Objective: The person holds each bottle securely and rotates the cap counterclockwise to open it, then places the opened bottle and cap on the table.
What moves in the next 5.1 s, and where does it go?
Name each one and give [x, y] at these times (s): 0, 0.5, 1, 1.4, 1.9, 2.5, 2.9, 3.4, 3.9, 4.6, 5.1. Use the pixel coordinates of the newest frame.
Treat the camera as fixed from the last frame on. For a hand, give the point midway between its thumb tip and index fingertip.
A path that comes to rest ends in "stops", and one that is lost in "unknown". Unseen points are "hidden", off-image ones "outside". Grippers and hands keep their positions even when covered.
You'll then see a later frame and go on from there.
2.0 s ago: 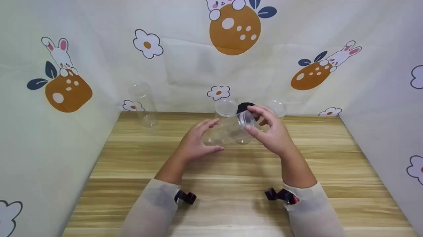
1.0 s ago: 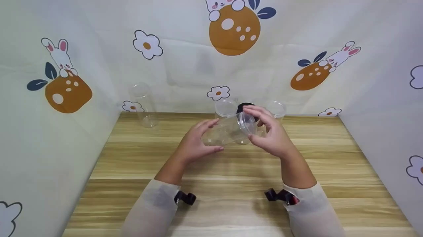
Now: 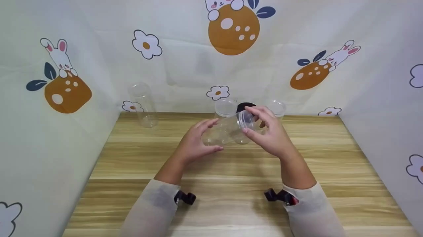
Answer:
clear plastic bottle: [226, 130] [226, 131] [226, 131] [226, 130] [220, 123] [195, 110] [180, 108] [172, 107] [172, 107] [168, 105] [167, 105]
clear screw cap: [246, 122] [246, 123] [246, 122] [248, 121] [257, 113] [274, 107] [293, 111] [309, 115] [300, 123] [295, 130] [294, 131]
left hand: [218, 136] [219, 136] [219, 136] [219, 136] [212, 130] [191, 119] [177, 117] [170, 115] [170, 115] [166, 120] [163, 122]
right hand: [241, 121] [242, 124] [242, 119] [242, 120] [252, 112] [272, 107] [292, 106] [306, 111] [300, 121] [295, 132] [296, 126]

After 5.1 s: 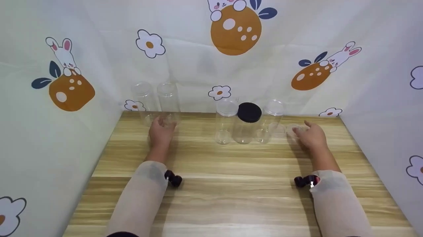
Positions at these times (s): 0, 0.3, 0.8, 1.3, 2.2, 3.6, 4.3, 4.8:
clear plastic bottle: [225, 122] [225, 122] [225, 122] [225, 122] [217, 118] [228, 127] stops
clear screw cap: [227, 107] [227, 107] [227, 107] [227, 107] [221, 103] [250, 113] stops
left hand: [165, 121] [172, 126] [200, 133] [216, 132] [214, 127] [221, 131] stops
right hand: [297, 127] [300, 118] [301, 107] [295, 104] [281, 102] [245, 114] [245, 118] [249, 112]

